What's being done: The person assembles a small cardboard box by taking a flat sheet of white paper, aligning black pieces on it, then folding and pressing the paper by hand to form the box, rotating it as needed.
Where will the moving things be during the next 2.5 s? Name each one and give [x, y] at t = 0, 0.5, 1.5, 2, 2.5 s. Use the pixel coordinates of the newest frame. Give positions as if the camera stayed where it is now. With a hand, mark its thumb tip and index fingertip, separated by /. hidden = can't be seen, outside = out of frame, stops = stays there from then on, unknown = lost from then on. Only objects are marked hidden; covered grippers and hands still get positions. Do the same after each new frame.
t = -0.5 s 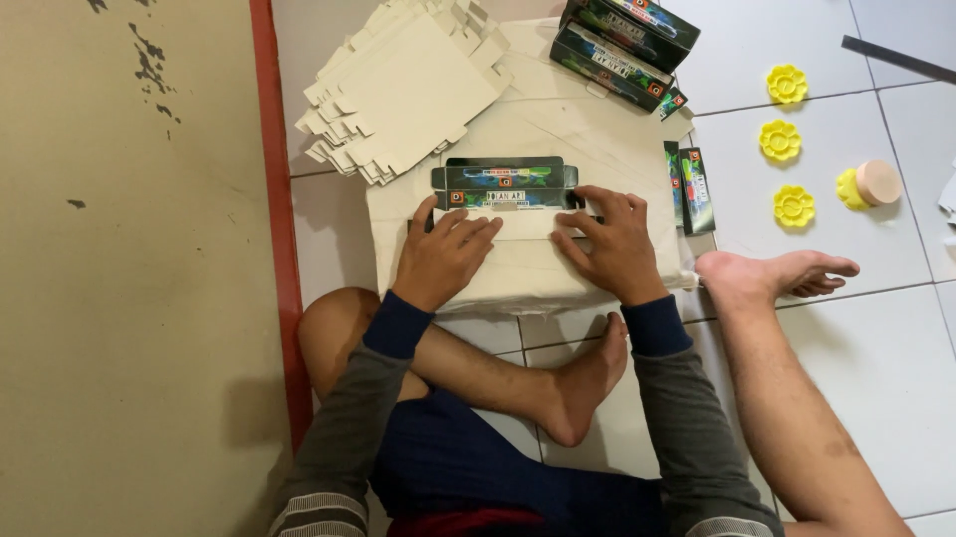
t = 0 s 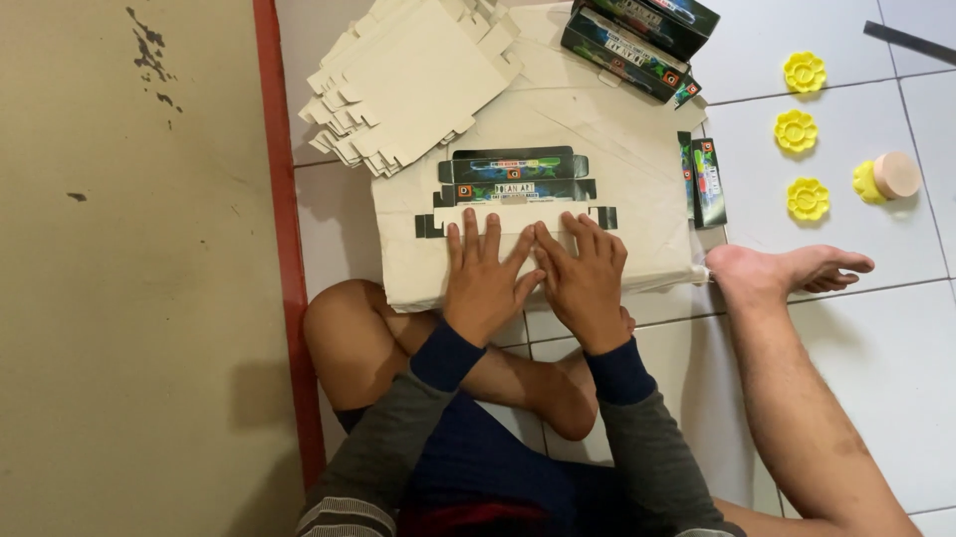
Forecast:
flat black printed carton blank with white inside: [514, 195] [525, 163] [519, 137] [524, 144] [506, 177]
left hand: [545, 271]/[531, 226] [551, 232]/[540, 200] [539, 196]/[543, 169] [533, 213]/[539, 182] [523, 246]/[522, 218]
right hand: [534, 250]/[534, 226] [549, 205]/[559, 201] [548, 162]/[553, 137] [560, 182]/[557, 147] [548, 208]/[544, 174]

